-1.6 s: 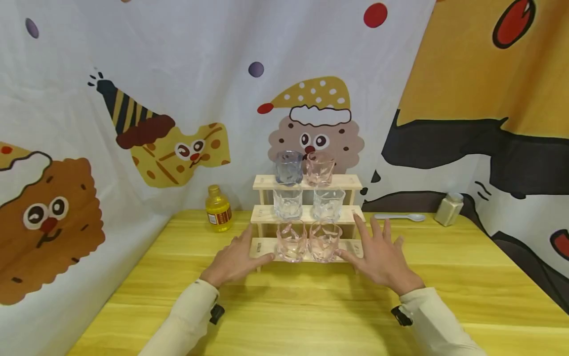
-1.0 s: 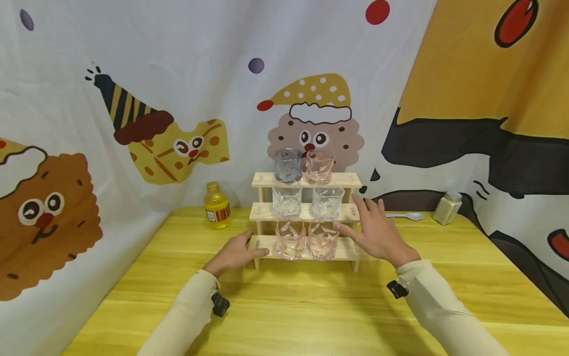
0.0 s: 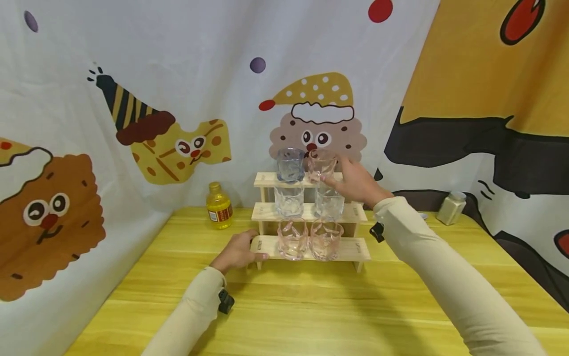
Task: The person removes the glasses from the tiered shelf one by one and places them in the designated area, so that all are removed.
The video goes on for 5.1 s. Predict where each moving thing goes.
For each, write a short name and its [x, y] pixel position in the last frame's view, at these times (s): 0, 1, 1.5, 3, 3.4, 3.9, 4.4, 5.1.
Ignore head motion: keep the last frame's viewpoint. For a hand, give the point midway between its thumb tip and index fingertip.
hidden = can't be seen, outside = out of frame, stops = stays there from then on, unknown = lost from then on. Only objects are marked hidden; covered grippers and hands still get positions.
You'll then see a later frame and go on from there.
pink glass tumbler: [321, 166] [322, 166] [327, 160] [389, 188] [383, 207] [378, 219] stops
right hand: [330, 162] [322, 156] [328, 147] [395, 174] [386, 196] [379, 209] [379, 212] [389, 212]

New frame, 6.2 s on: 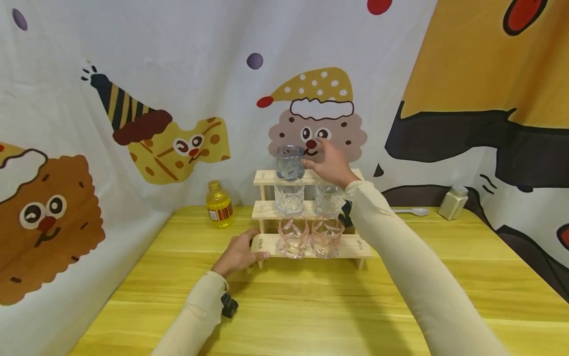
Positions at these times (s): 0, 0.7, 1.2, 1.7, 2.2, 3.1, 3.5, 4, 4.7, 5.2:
blue-gray glass tumbler: [290, 162] [290, 162] [291, 160] [314, 151] [337, 160] [399, 186] [410, 200] [414, 212] [404, 220] [404, 221]
right hand: [311, 149] [292, 153] [294, 150] [316, 142] [340, 149] [404, 176] [416, 192] [423, 204] [412, 214] [412, 216]

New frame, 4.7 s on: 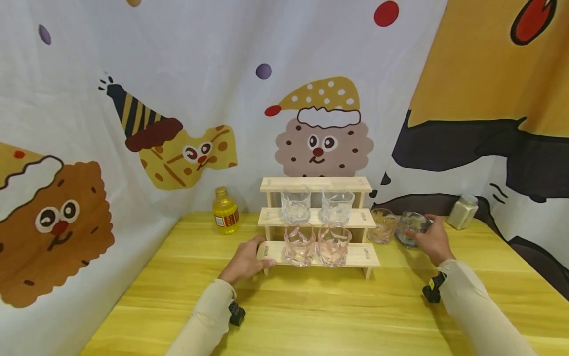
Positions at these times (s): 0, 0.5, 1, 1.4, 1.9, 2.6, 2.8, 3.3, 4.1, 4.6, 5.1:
clear glass tumbler: [336, 208] [336, 208] [336, 208] [336, 208] [337, 205] [344, 204] [350, 205] [372, 209] [401, 223] [398, 238] [392, 248]
right hand: [420, 223] [420, 225] [405, 210] [355, 203] [338, 198] [345, 197] [352, 197] [373, 200] [403, 212] [400, 232] [394, 243]

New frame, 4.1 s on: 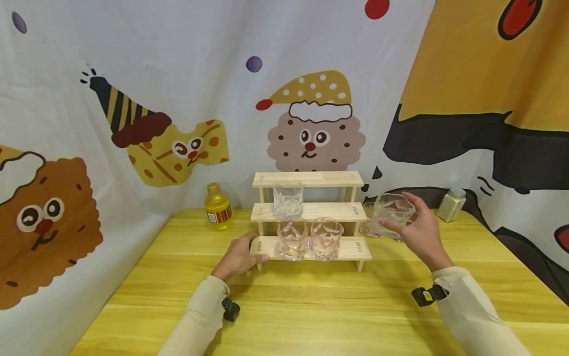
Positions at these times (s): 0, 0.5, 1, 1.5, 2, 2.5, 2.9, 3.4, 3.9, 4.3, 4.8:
clear glass tumbler: [392, 216] [390, 231] [383, 240] stops
clear glass tumbler: [288, 201] [288, 201] [288, 201] [288, 201] [288, 201] [288, 201] [288, 201] [288, 201] [288, 199] [289, 199] [299, 191]
right hand: [394, 206] [391, 225] [385, 236] [384, 236] [384, 230] [357, 207] [311, 196] [293, 194] [290, 192] [292, 190] [301, 183]

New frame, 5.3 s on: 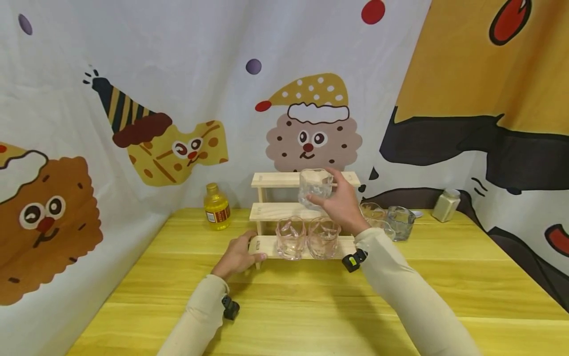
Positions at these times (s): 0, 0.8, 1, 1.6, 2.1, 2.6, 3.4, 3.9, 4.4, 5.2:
clear glass tumbler: [316, 189] [359, 200] [372, 204] [408, 214] [425, 231] [418, 244] [409, 244] stops
right hand: [317, 181] [364, 193] [376, 198] [414, 209] [432, 223] [423, 238] [416, 240] [415, 238] [402, 225] [328, 236]

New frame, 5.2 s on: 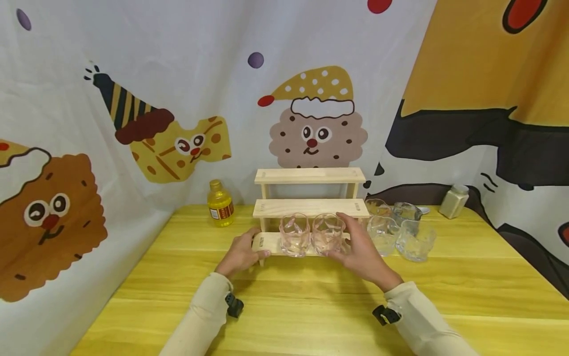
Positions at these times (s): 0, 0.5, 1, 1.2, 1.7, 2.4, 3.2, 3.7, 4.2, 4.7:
pink glass tumbler: [327, 233] [327, 234] [327, 235] [330, 235] [352, 241] [396, 254] [393, 261] [393, 262] [391, 261] hidden
right hand: [332, 233] [328, 231] [330, 230] [332, 229] [354, 234] [398, 249] [395, 256] [396, 259] [396, 259] [354, 246]

